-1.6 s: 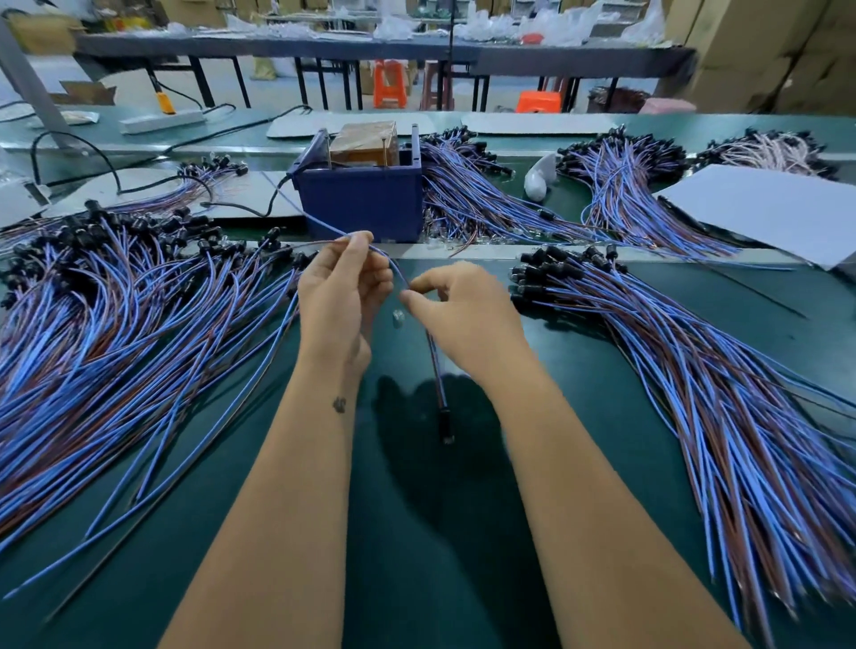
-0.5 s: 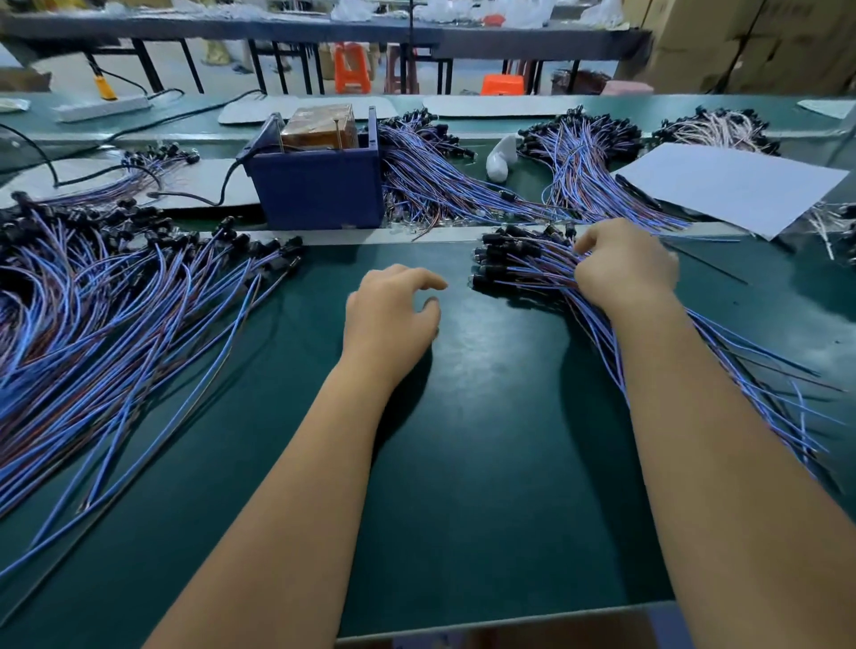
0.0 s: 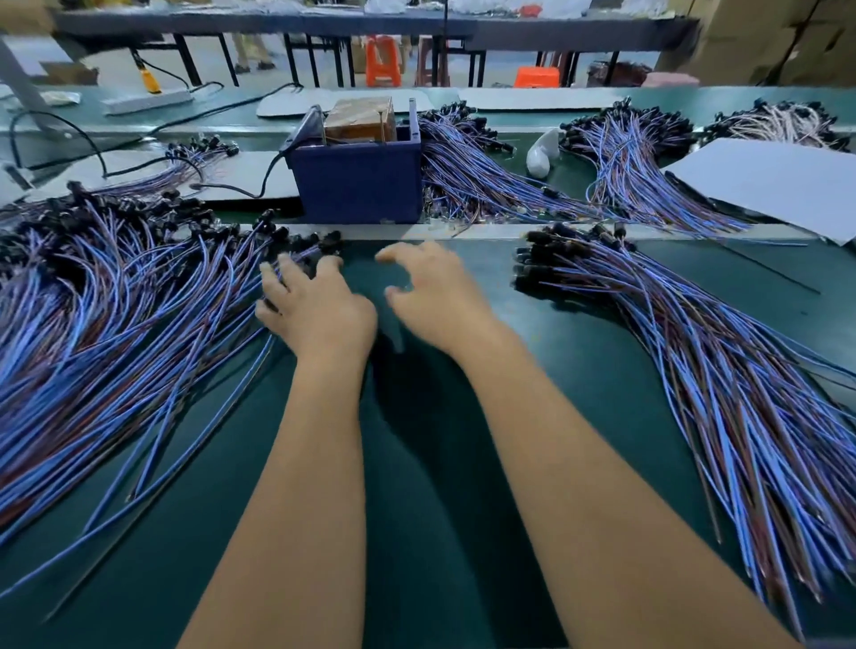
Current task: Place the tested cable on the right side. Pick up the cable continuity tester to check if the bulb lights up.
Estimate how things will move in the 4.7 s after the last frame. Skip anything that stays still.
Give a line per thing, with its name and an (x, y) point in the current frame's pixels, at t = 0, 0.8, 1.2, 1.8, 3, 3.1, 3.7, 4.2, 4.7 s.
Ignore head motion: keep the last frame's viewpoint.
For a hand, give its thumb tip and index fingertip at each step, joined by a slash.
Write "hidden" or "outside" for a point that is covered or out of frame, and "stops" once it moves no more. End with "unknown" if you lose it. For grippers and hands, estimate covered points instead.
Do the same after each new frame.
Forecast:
blue and brown cable with bulb: hidden (256, 341) (248, 346) (225, 335) (358, 288) (354, 297) (450, 264) (406, 275) (384, 276)
left hand: (339, 300)/(335, 264) (332, 281)/(314, 264) (314, 295)/(336, 259) (300, 280)/(306, 255) (305, 238)/(331, 230) (299, 250)/(328, 241) (428, 261)/(435, 287) (400, 256)/(414, 258) (364, 256)/(383, 256)
right hand: (391, 287)/(378, 256) (447, 289)/(435, 272) (361, 307)/(345, 262) (347, 315)/(335, 274) (389, 301)/(382, 312) (385, 305)/(377, 317) (447, 246)/(438, 251) (404, 269)/(395, 278) (425, 260)/(418, 262)

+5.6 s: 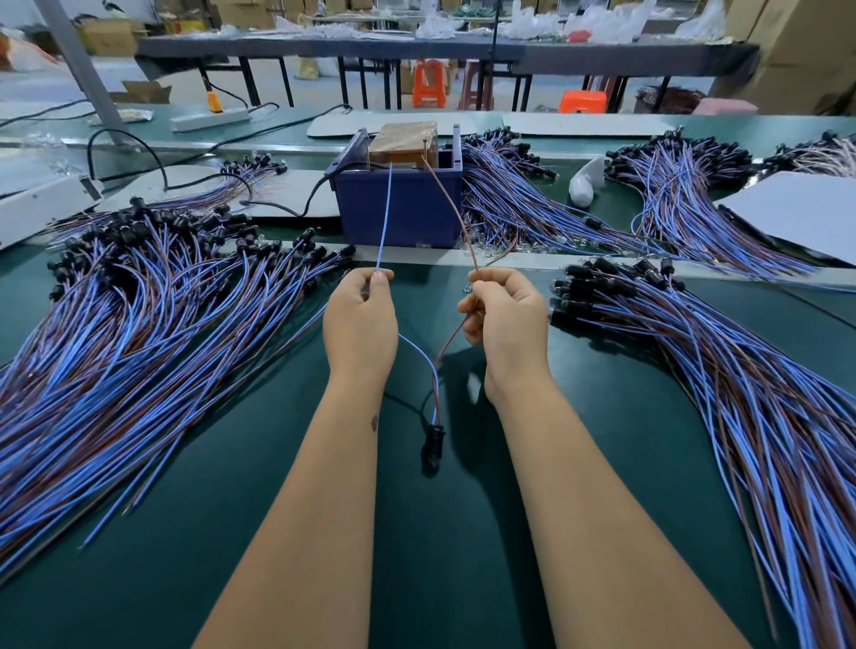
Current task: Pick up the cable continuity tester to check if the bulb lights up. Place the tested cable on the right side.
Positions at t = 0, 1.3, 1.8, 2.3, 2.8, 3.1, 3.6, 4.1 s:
blue and brown cable with bulb: (396, 333) (396, 322) (395, 272) (442, 301) (640, 388) (686, 361) hidden hidden
left hand: (372, 274)/(394, 275) (385, 275)/(405, 274) (378, 257)/(379, 263) (481, 308)/(482, 310) (554, 385)/(594, 374) (538, 379)/(584, 373) (383, 307)/(395, 285) (344, 325)/(342, 304)
right hand: (477, 293)/(469, 280) (454, 299)/(441, 294) (419, 299)/(418, 317) (520, 275)/(497, 250) (607, 307)/(585, 292) (703, 313)/(666, 302) (446, 323)/(424, 310) (441, 321)/(423, 324)

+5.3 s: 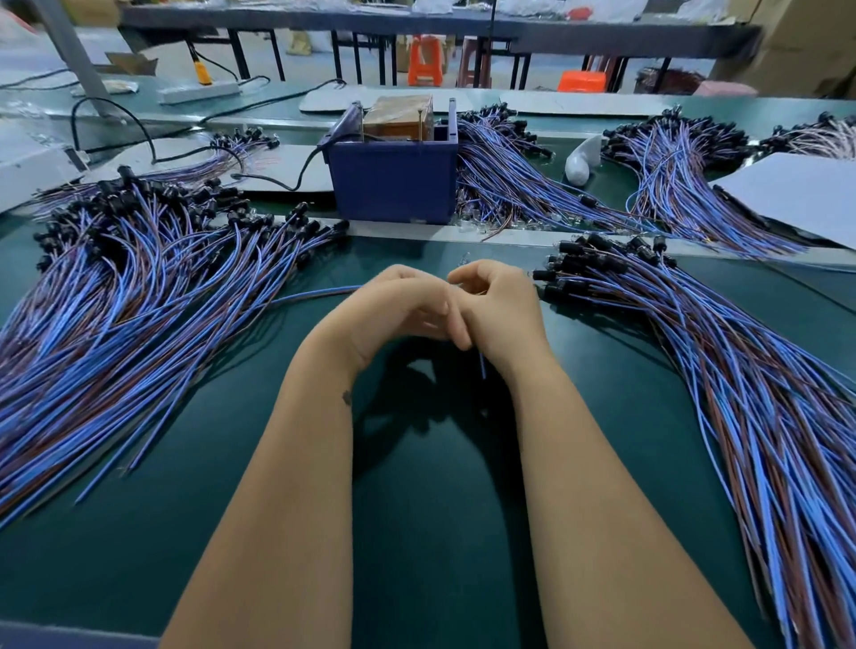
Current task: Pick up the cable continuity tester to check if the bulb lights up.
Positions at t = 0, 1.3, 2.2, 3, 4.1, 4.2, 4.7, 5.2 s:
blue and brown cable with bulb: (356, 289) (426, 282) (441, 274) (440, 276) (441, 267) (440, 266) (444, 261) (463, 252)
left hand: (439, 313)/(465, 336) (427, 259)/(430, 265) (365, 246)/(376, 250) (343, 237)/(356, 239) (339, 248)/(340, 225) (338, 245)/(339, 222) (355, 248)/(354, 227) (359, 249)/(358, 230)
right hand: (441, 289)/(443, 284) (417, 281)/(418, 288) (443, 273)/(430, 257) (443, 275)/(427, 262) (448, 271)/(430, 259) (447, 271)/(429, 259) (450, 267)/(431, 259) (472, 258)/(461, 266)

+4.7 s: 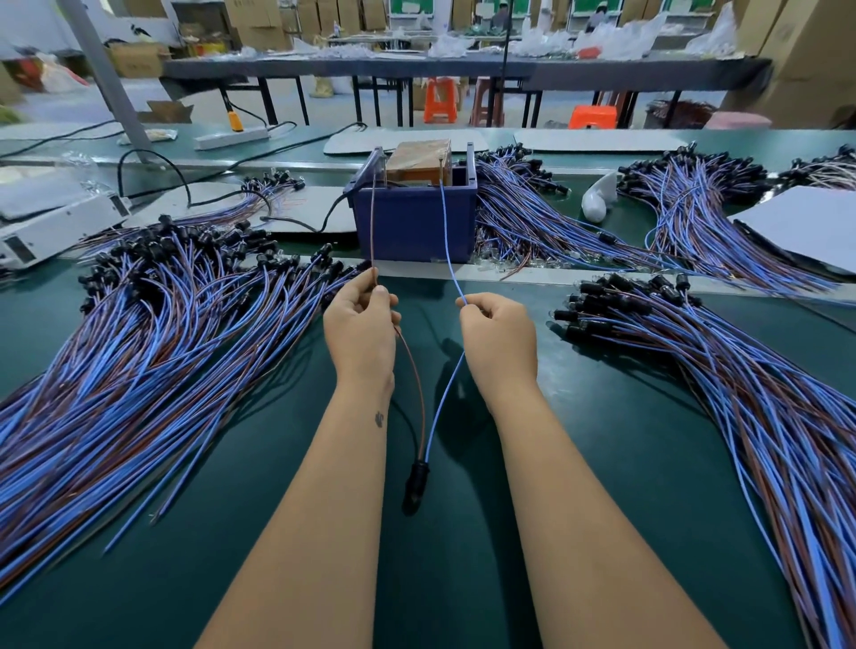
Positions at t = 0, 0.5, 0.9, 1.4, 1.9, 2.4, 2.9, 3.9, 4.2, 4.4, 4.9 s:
blue and brown cable with bulb: (464, 302) (484, 294) (467, 296) stops
left hand: (377, 290)/(377, 270) (381, 290)/(380, 272) (388, 290)/(389, 270) (393, 290)/(395, 271) (394, 298)/(399, 277) (380, 296)/(384, 275) (374, 302)/(378, 281) (371, 298)/(378, 278) (374, 295)/(380, 272) (376, 293)/(382, 269) (385, 291)/(393, 270)
right hand: (471, 309)/(452, 301) (493, 300)/(481, 307) (474, 300)/(455, 299) (468, 303)/(449, 293) stops

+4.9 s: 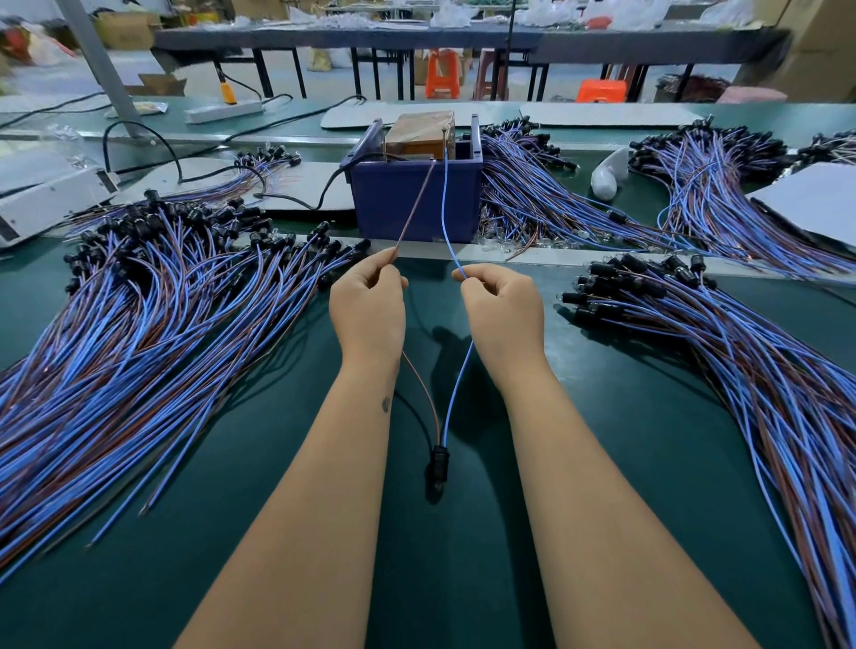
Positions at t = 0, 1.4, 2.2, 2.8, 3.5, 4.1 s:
left hand: (384, 271)/(392, 249) (348, 253)/(363, 246) (356, 250)/(369, 242) (374, 252)/(382, 244) stops

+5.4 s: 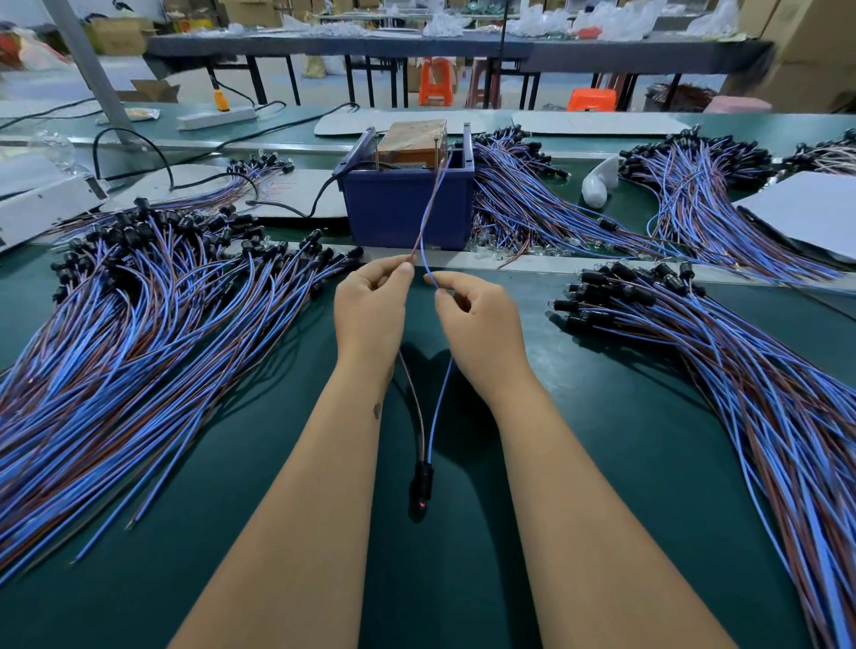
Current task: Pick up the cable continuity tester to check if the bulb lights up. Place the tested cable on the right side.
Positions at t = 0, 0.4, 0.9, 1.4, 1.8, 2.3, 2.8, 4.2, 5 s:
blue and brown cable with bulb: (436, 288) (418, 297) (464, 304) (741, 356) hidden hidden hidden hidden hidden
blue and brown cable with bulb: hidden hidden hidden hidden hidden (268, 360) (295, 347) (432, 320) (374, 276)
left hand: (405, 266)/(416, 259) (392, 260)/(407, 263) (421, 258)/(443, 303) (636, 418)/(716, 388) (395, 297)/(418, 272) (331, 309)/(318, 288) (367, 274)/(382, 271) (427, 280)/(447, 284) (370, 276)/(396, 266)
right hand: (440, 289)/(423, 273) (415, 308)/(413, 333) (532, 246)/(509, 233) (716, 274)/(682, 250) (513, 279)/(508, 253) (444, 319)/(428, 316) (468, 299)/(447, 294) (458, 295)/(446, 303) (475, 273)/(456, 271)

